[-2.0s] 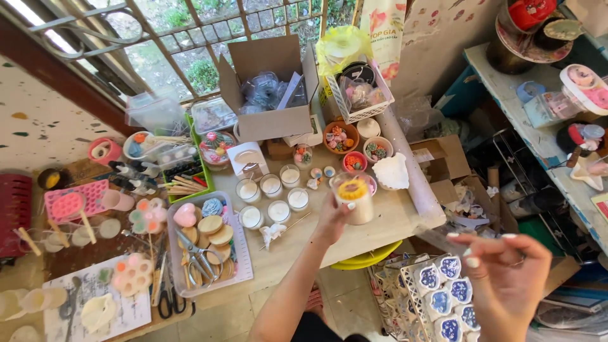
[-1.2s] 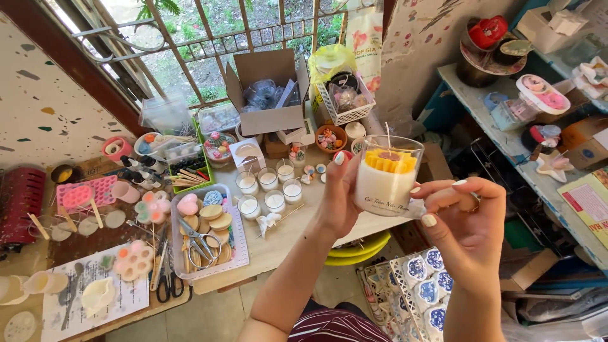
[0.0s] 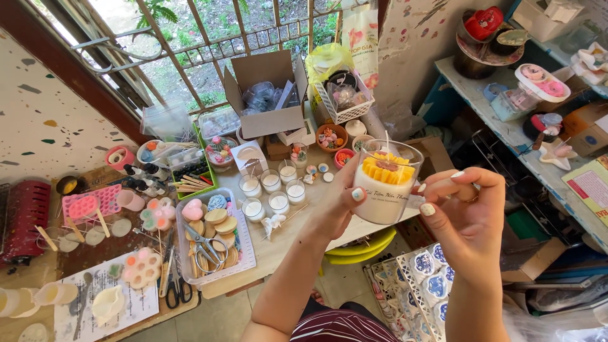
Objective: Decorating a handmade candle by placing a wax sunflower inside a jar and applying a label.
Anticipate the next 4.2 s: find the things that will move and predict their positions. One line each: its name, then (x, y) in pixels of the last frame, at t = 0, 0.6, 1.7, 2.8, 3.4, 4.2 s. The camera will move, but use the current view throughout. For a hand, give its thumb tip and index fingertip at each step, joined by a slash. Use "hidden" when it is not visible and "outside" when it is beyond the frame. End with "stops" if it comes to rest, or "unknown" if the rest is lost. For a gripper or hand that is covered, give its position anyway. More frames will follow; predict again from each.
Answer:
glass jar candle with wax sunflower: (386, 183) (387, 183) (392, 183) (385, 197) (380, 183) (376, 178)
clear label with black lettering: (387, 196) (388, 195) (393, 194) (384, 225) (378, 201) (376, 194)
left hand: (358, 189)/(380, 153) (384, 197)/(383, 156) (373, 183)/(388, 154) (367, 215)/(381, 161) (353, 187)/(377, 151) (348, 178)/(371, 148)
right hand: (423, 206)/(457, 183) (423, 203)/(458, 182) (429, 188)/(445, 172) (423, 209)/(411, 174) (400, 192)/(399, 157) (408, 174)/(399, 158)

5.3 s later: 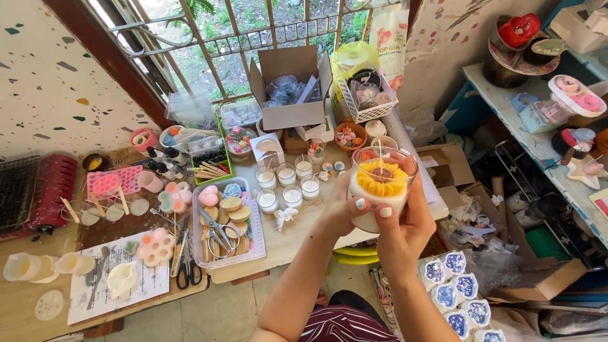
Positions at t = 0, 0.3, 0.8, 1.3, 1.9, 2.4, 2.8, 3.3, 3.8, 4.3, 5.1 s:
glass jar candle with wax sunflower: (380, 190) (381, 192) (372, 192) (357, 178) (381, 183) (378, 180) (379, 178) (369, 178) (367, 178) (374, 179) (311, 199)
clear label with black lettering: (377, 209) (377, 211) (370, 213) (347, 193) (385, 193) (378, 186) (373, 191) (361, 189) (363, 188) (362, 184) hidden
left hand: (361, 202)/(386, 165) (348, 194)/(378, 161) (330, 184)/(361, 159) (326, 157)/(349, 152) (351, 170)/(370, 160) (360, 178)/(367, 156) (341, 172)/(362, 155) (336, 172)/(357, 155) (327, 175)/(346, 160) (338, 174)/(353, 169) (278, 194)/(316, 186)
right hand: (383, 200)/(408, 158) (418, 203)/(406, 158) (413, 188)/(391, 154) (409, 196)/(385, 147) (403, 174)/(373, 146) (391, 163)/(376, 142) (402, 168)/(375, 142) (392, 185)/(365, 146) (386, 196)/(359, 146) (387, 190)/(383, 152) (415, 170)/(412, 175)

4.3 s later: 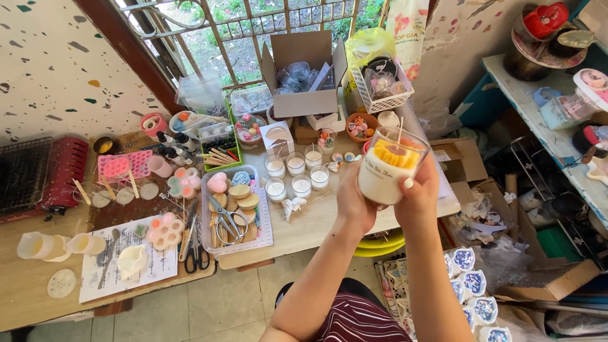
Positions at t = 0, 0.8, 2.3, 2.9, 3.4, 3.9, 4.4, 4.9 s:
glass jar candle with wax sunflower: (391, 167) (324, 184) (339, 148) (393, 144) (401, 142) stops
clear label with black lettering: (378, 171) hidden hidden (382, 156) (386, 149) (384, 137) (386, 137) (389, 139)
crumpled white tissue: (294, 206) hidden (363, 130) (413, 70) (418, 81) (419, 92) (423, 101) (423, 100)
left hand: (354, 160)/(370, 156) (291, 177)/(330, 171) (307, 148)/(333, 140) (367, 135)/(393, 138) (377, 131)/(389, 134) (387, 138)/(381, 134) (392, 139)/(381, 133) (394, 142)/(385, 133)
right hand: (406, 178)/(403, 139) (435, 160)/(431, 165) (380, 154)/(375, 141) (431, 133)/(426, 124) (447, 154)/(433, 142) (450, 153)/(442, 148) (447, 153)/(438, 149) (445, 156)/(438, 150)

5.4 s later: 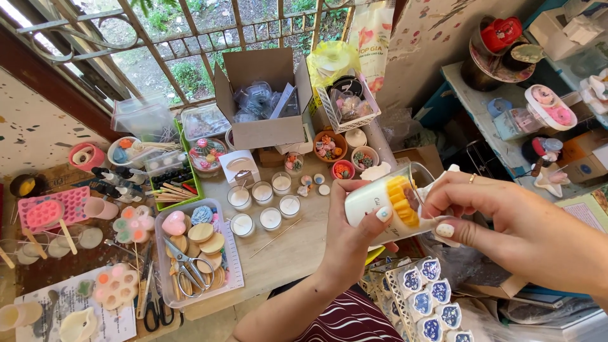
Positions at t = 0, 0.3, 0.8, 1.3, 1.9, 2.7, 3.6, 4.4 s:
glass jar candle with wax sunflower: (389, 201) (390, 201) (388, 200) (412, 233) (409, 254) (408, 257) (416, 239) (393, 198)
crumpled white tissue: (434, 207) (432, 207) (432, 192) (501, 179) (422, 196) (415, 197) (414, 189) (491, 216)
left hand: (382, 212)/(366, 189) (386, 213)/(365, 188) (384, 213)/(364, 186) (370, 230)/(391, 203) (368, 248)/(411, 193) (370, 251)/(407, 194) (379, 229)/(405, 209) (355, 173)/(411, 182)
right hand: (440, 230)/(431, 222) (441, 228)/(428, 214) (441, 225)/(431, 216) (527, 158)/(529, 157) (434, 254)/(429, 211) (427, 258)/(423, 215) (452, 212)/(427, 204) (466, 198)/(473, 163)

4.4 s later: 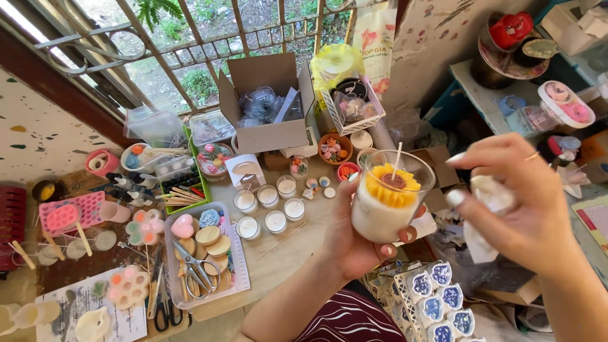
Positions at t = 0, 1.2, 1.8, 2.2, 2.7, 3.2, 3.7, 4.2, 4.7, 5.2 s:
glass jar candle with wax sunflower: (389, 198) (394, 200) (404, 214) (406, 215) (342, 209) (311, 202) (332, 215) (340, 226) (343, 284) (341, 287)
crumpled white tissue: (486, 214) (427, 225) (407, 226) (399, 227) (392, 228) hidden hidden hidden (291, 253) (291, 253)
left hand: (351, 174)/(408, 182) (361, 176)/(410, 184) (357, 191)/(410, 202) (360, 194)/(413, 205) (301, 190)/(361, 199) (277, 199)/(313, 191) (289, 228)/(298, 210) (312, 246)/(305, 219) (297, 266)/(326, 230) (299, 253)/(330, 232)
right hand: (461, 195)/(467, 161) (445, 221)/(412, 191) (450, 252)/(430, 236) (454, 253)/(432, 233) (388, 196)/(383, 198) (327, 216)/(326, 207) (335, 241)/(338, 183) (348, 255)/(347, 192) (320, 303)/(342, 238) (323, 308)/(346, 248)

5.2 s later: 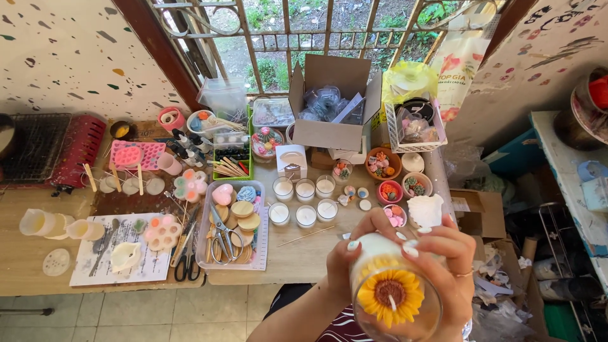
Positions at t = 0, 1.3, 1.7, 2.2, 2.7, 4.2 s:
glass jar candle with wax sunflower: (389, 288) (355, 216) (347, 215) (341, 200) (357, 195) (344, 203)
clear label with black lettering: hidden (355, 226) (348, 223) (331, 200) hidden hidden
left hand: (354, 243)/(387, 235) (360, 206)/(349, 185) (361, 204)/(348, 182) (330, 179)/(338, 178) (323, 185)/(345, 191) (249, 277)/(255, 273)
right hand: (368, 300)/(409, 251) (393, 216)/(361, 207) (372, 216)/(343, 207) (405, 209)/(370, 200) (359, 208)/(368, 179) (343, 206)/(348, 195)

